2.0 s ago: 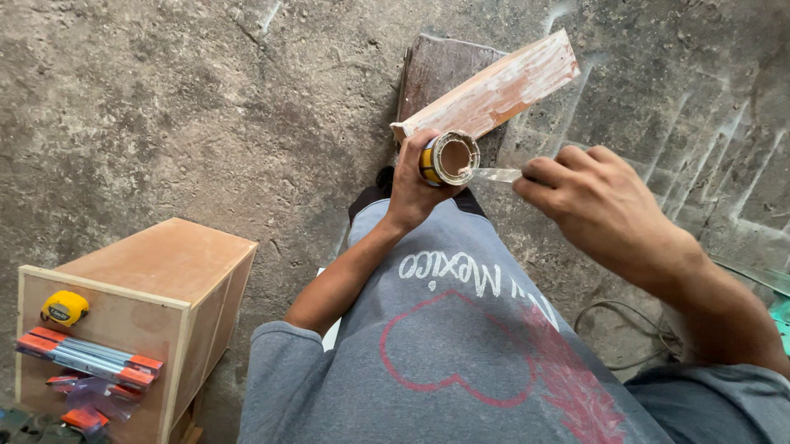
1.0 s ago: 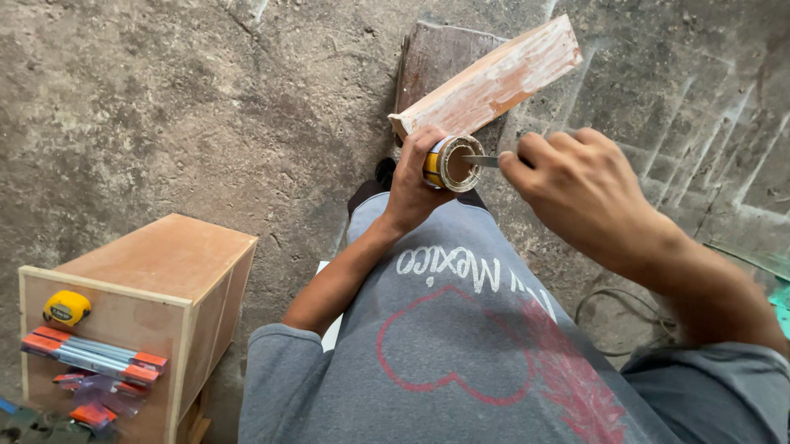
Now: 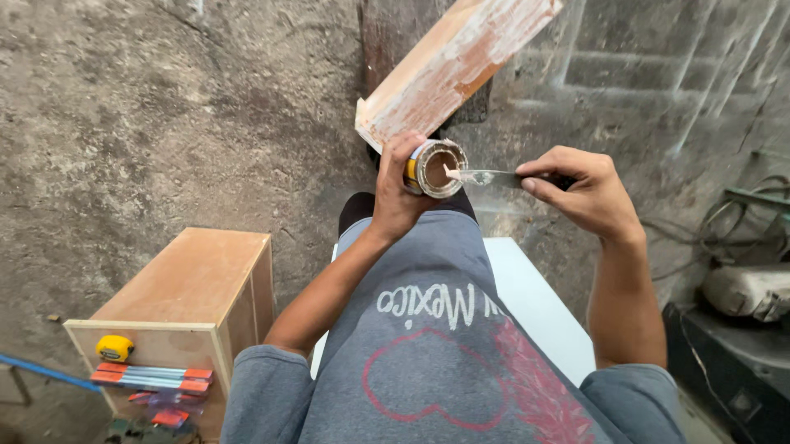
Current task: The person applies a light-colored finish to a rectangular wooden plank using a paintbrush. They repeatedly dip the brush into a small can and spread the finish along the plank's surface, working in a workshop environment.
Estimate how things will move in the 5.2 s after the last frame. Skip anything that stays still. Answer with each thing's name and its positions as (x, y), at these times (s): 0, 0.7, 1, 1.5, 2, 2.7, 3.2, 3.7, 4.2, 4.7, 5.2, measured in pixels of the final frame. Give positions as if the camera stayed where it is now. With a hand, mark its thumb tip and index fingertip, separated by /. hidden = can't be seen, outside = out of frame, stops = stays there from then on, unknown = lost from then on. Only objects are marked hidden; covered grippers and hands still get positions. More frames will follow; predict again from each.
small open can with yellow label: (436, 169) (450, 93) (445, 103) (442, 108) (439, 113) (435, 116) (429, 110) stops
narrow putty knife with black handle: (510, 179) (531, 104) (527, 92) (518, 95) (516, 89) (511, 92) (500, 107) (492, 105) (521, 81) (534, 82) (525, 77)
left hand: (450, 193)/(423, 139) (458, 115)/(441, 62) (451, 124)/(437, 72) (450, 131)/(432, 79) (448, 136)/(429, 85) (445, 139)/(424, 87) (441, 134)/(419, 82) stops
right hand: (525, 185)/(523, 170) (543, 112)/(545, 99) (535, 99)/(539, 89) (521, 114)/(524, 98) (518, 105)/(519, 92) (517, 114)/(514, 93) (507, 123)/(504, 104) (500, 113)/(497, 97) (523, 98)/(523, 83) (533, 99)/(535, 81) (530, 101)/(525, 81)

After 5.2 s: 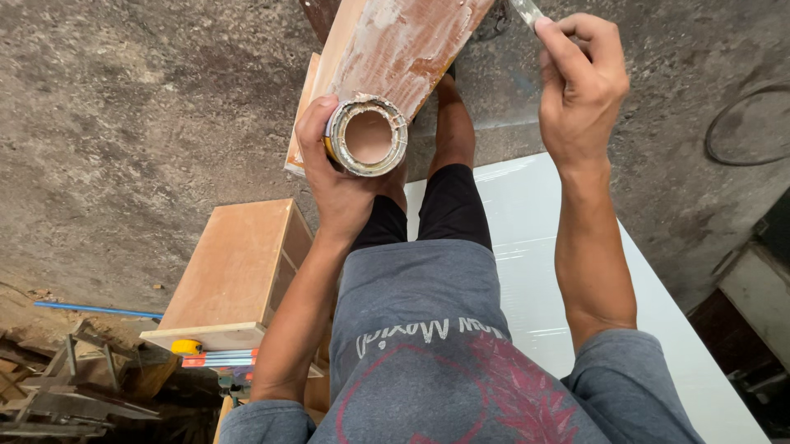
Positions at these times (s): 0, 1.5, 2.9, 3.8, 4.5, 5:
small open can with yellow label: (367, 136) (353, 142) (332, 167) (274, 292) (290, 297) (317, 286)
narrow putty knife with black handle: (533, 17) (484, 72) (422, 113) (472, 258) (466, 103) (460, 100)
left hand: (400, 153)/(329, 104) (390, 160)/(312, 112) (374, 179)/(290, 142) (324, 299)/(238, 281) (333, 300)/(259, 289) (361, 293)/(282, 273)
right hand: (548, 59)/(532, 31) (517, 76)/(508, 55) (465, 120)/(440, 101) (492, 283)/(485, 271) (465, 115)/(467, 95) (486, 119)/(469, 100)

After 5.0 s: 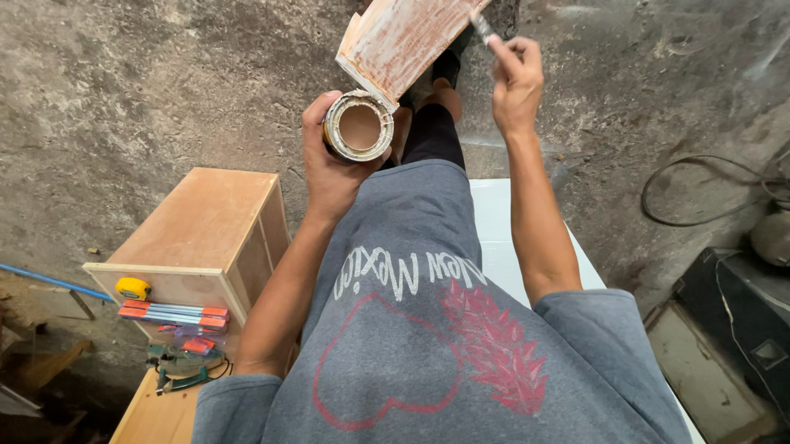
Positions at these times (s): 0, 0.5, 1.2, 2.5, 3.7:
small open can with yellow label: (358, 127) (358, 126) (354, 124) (340, 126) (358, 125)
narrow putty knife with black handle: (488, 35) (484, 57) (478, 42) (462, 54) (423, 156)
left hand: (390, 151)/(336, 100) (391, 150)/(337, 96) (387, 148)/(332, 95) (377, 148)/(315, 98) (394, 142)/(324, 97)
right hand: (503, 58)/(495, 34) (485, 74)/(487, 52) (481, 67)/(480, 46) (494, 61)/(478, 44) (465, 176)/(426, 163)

